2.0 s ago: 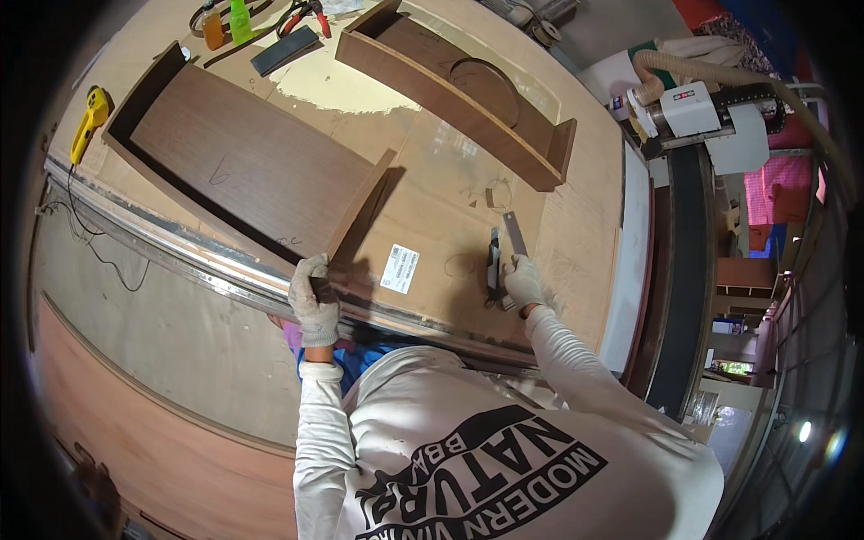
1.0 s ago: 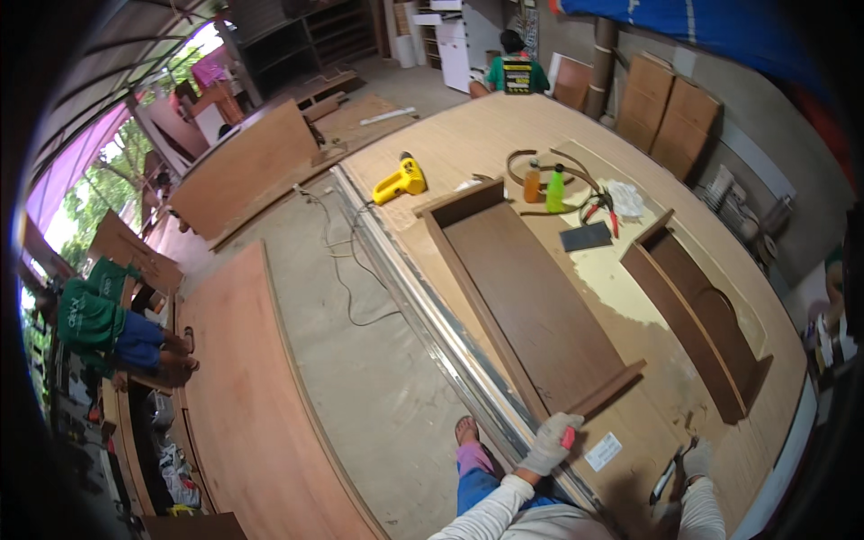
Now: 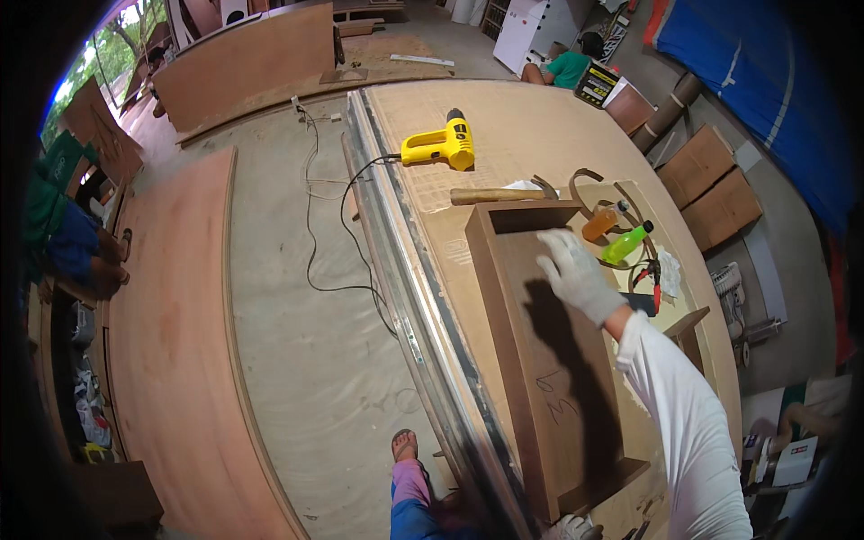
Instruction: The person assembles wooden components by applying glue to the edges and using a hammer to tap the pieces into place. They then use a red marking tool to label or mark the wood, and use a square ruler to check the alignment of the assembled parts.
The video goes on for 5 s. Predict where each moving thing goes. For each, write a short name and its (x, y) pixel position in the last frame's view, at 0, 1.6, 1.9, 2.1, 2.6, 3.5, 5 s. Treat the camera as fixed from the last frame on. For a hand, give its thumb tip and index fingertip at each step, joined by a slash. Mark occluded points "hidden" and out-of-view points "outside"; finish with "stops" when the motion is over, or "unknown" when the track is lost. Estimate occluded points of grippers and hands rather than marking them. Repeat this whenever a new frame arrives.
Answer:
claw hammer with wooden handle: (510, 194) hidden (789, 445) (709, 512) (591, 537) (604, 538) (604, 538)
red-handled scraper blade: hidden (584, 538) (564, 527) (554, 521) (557, 532) outside (586, 539)
left hand: (589, 537)/(595, 525) (579, 531)/(587, 519) (566, 520)/(580, 510) (564, 512)/(574, 505) (573, 517)/(579, 506) (554, 522)/(551, 504) (542, 539)/(535, 534)

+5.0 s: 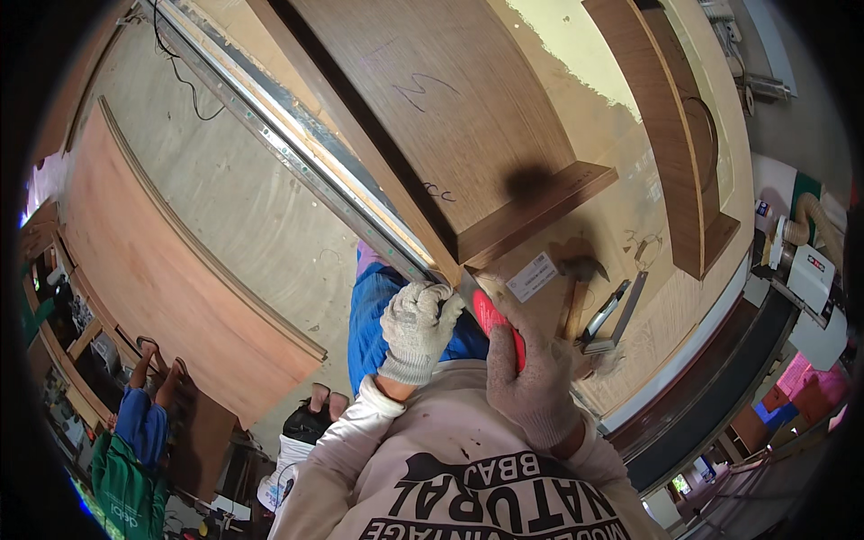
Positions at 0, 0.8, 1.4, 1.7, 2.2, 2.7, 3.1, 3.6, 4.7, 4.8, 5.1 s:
right hand: (494, 329)/(501, 299) (491, 317)/(497, 289) (491, 314)/(497, 284) (491, 316)/(497, 286) (493, 311)/(498, 287) (492, 307)/(494, 288) (488, 308)/(492, 286) (482, 313)/(492, 287) (489, 309)/(495, 285) stops

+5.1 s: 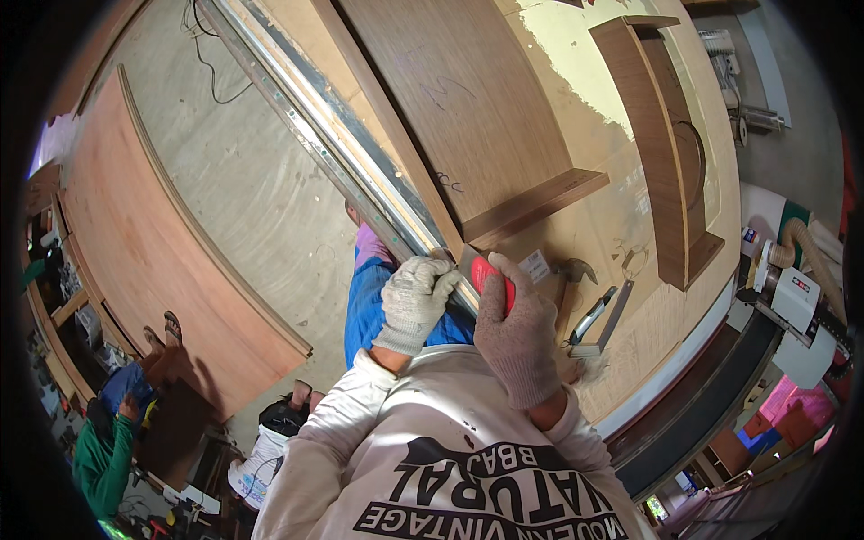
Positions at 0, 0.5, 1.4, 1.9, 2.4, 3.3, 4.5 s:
claw hammer with wooden handle: (563, 294) (563, 294) (563, 294) (563, 294) (563, 294) (566, 297) (584, 384)
red-handled scraper blade: (483, 275) (484, 276) (483, 273) (481, 271) (482, 275) (460, 285) (471, 232)
left hand: (451, 276)/(442, 267) (444, 278)/(449, 233) (472, 271)/(454, 261) (461, 267)/(450, 261) (457, 268)/(449, 262) (449, 275)/(443, 260) (458, 259)/(451, 238)
right hand: (492, 277)/(496, 259) (492, 277)/(495, 259) (485, 276)/(490, 257) (482, 277)/(490, 256) (474, 282)/(495, 254) (556, 299)/(579, 286) (568, 422)/(574, 384)

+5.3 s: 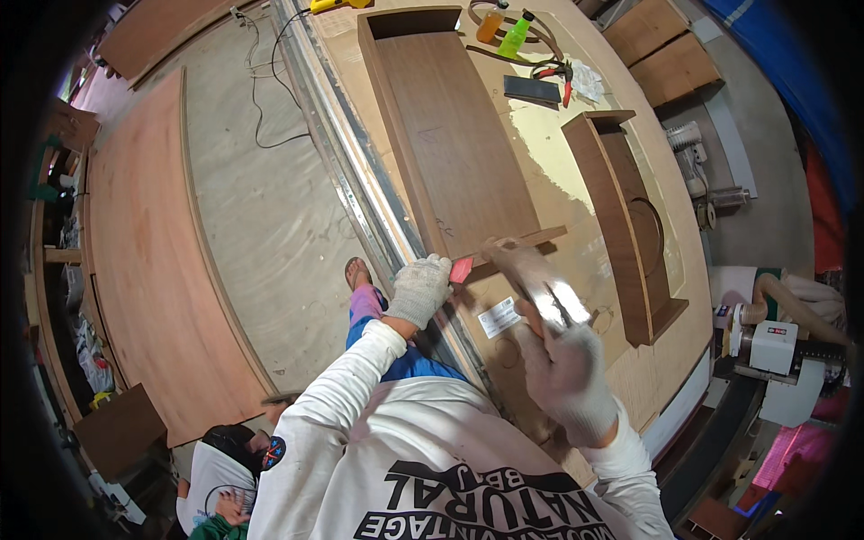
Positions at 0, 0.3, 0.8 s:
right hand: (527, 335)/(521, 284) (520, 335)/(501, 292) (519, 339)/(521, 299)

